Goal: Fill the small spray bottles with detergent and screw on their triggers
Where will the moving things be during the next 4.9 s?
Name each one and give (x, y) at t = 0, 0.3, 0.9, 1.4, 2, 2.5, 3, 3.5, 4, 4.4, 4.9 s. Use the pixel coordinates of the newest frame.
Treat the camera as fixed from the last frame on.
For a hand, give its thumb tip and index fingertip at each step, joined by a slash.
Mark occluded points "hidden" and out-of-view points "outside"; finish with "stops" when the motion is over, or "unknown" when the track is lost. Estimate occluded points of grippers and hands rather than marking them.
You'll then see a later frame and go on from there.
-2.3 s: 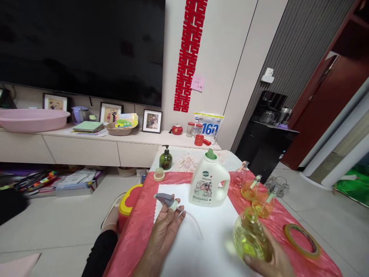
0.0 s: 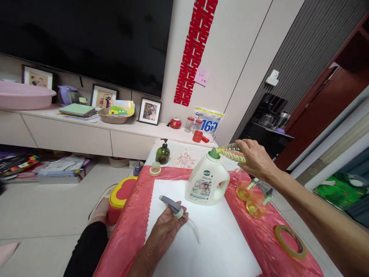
yellow ribbed spray bottle: (234, 153) (234, 152) (237, 150) (239, 147) (239, 145) (239, 144) (236, 145) (232, 145) (231, 144) (231, 144) (239, 196)
grey and green spray trigger: (173, 206) (173, 206) (173, 206) (173, 207) (173, 207) (173, 206) (173, 206) (172, 207) (172, 207) (172, 207) (166, 200)
left hand: (178, 215)/(179, 203) (177, 217)/(179, 204) (177, 216)/(179, 204) (177, 216)/(179, 204) (177, 216)/(179, 204) (177, 216)/(179, 204) (177, 216)/(179, 204) (176, 216)/(179, 204) (177, 216)/(179, 203) (177, 216)/(179, 204) (173, 207)/(171, 198)
right hand: (244, 160)/(236, 143) (244, 159)/(236, 143) (248, 157)/(239, 141) (250, 154)/(241, 138) (253, 150)/(242, 135) (253, 147)/(241, 134) (249, 146)/(236, 136) (244, 144)/(231, 136) (238, 142)/(226, 138) (237, 143)/(225, 138) (236, 207)/(237, 181)

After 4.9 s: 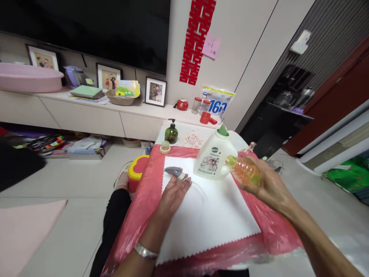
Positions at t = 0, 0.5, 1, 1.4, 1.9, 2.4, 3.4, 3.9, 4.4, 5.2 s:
yellow ribbed spray bottle: (245, 171) (223, 214) (207, 216) (197, 213) (194, 215) (193, 213) (204, 222) stops
grey and green spray trigger: (175, 172) (160, 175) (185, 186) (185, 185) (187, 184) (186, 187) (206, 196) (208, 203) (211, 204) (212, 205)
left hand: (182, 178)/(180, 171) (169, 180)/(167, 174) (196, 199)/(192, 188) (196, 200)/(193, 189) (196, 198)/(193, 190) (195, 202)/(192, 191) (207, 209)/(207, 201) (203, 210)/(201, 204) (202, 211)/(201, 201) (200, 209)/(199, 201)
right hand: (242, 179)/(244, 157) (224, 225)/(226, 200) (203, 231)/(211, 199) (191, 231)/(199, 198) (186, 231)/(194, 198) (187, 228)/(193, 198) (210, 211)/(202, 193) (206, 214)/(205, 202) (205, 216)/(203, 202) (201, 216)/(204, 196)

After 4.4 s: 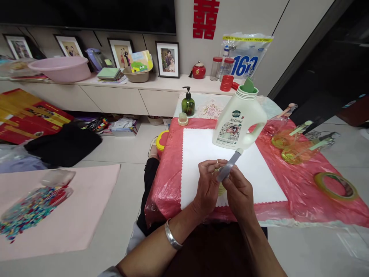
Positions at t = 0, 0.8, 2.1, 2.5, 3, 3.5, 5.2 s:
grey and green spray trigger: (228, 167) (231, 169) (226, 175) (228, 175) (227, 174) (230, 174) hidden

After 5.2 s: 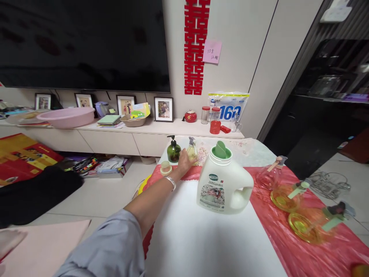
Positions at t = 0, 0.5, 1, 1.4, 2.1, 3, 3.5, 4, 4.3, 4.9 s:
yellow ribbed spray bottle: (308, 225) (308, 225) (316, 233) (299, 265) outside outside outside outside outside (275, 171)
grey and green spray trigger: (337, 214) (337, 214) (368, 220) outside outside hidden outside outside (141, 249) (144, 254)

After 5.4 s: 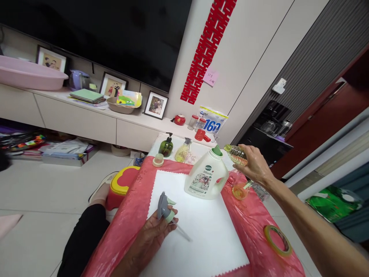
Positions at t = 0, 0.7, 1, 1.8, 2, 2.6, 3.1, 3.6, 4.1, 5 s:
yellow ribbed spray bottle: (237, 155) (234, 154) (234, 153) (235, 151) (236, 151) (238, 149) (239, 148) (239, 146) (237, 146) (233, 145)
right hand: (236, 163)/(238, 147) (236, 160)/(235, 145) (237, 160)/(235, 144) (240, 157)/(236, 142) (241, 156)/(236, 142) (243, 156)/(238, 140) (245, 153)/(239, 139) (247, 152)/(240, 138) (248, 151)/(238, 137) (242, 145)/(231, 138)

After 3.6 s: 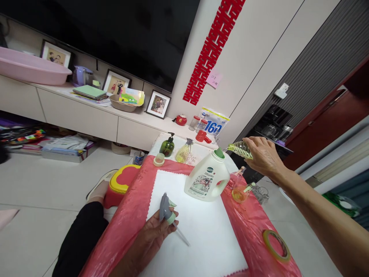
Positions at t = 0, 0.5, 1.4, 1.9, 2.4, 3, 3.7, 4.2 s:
yellow ribbed spray bottle: (242, 149) (240, 149) (236, 148) (236, 147) (244, 157) (199, 236) (180, 241) (181, 241)
grey and green spray trigger: (166, 209) (166, 209) (166, 209) (166, 209) (166, 207) (141, 193) (168, 207) (177, 220)
left hand: (170, 220)/(172, 210) (170, 220)/(171, 210) (169, 220)/(171, 209) (170, 219)/(171, 209) (168, 218)/(170, 208) (148, 199)/(146, 193) (176, 223)/(173, 207) (182, 232)/(184, 220)
right hand: (250, 155)/(243, 141) (250, 155)/(241, 141) (245, 149)/(234, 141) (244, 149)/(230, 141) (240, 167)/(244, 149) (195, 248)/(202, 217) (172, 257)/(183, 218) (171, 254)/(180, 218)

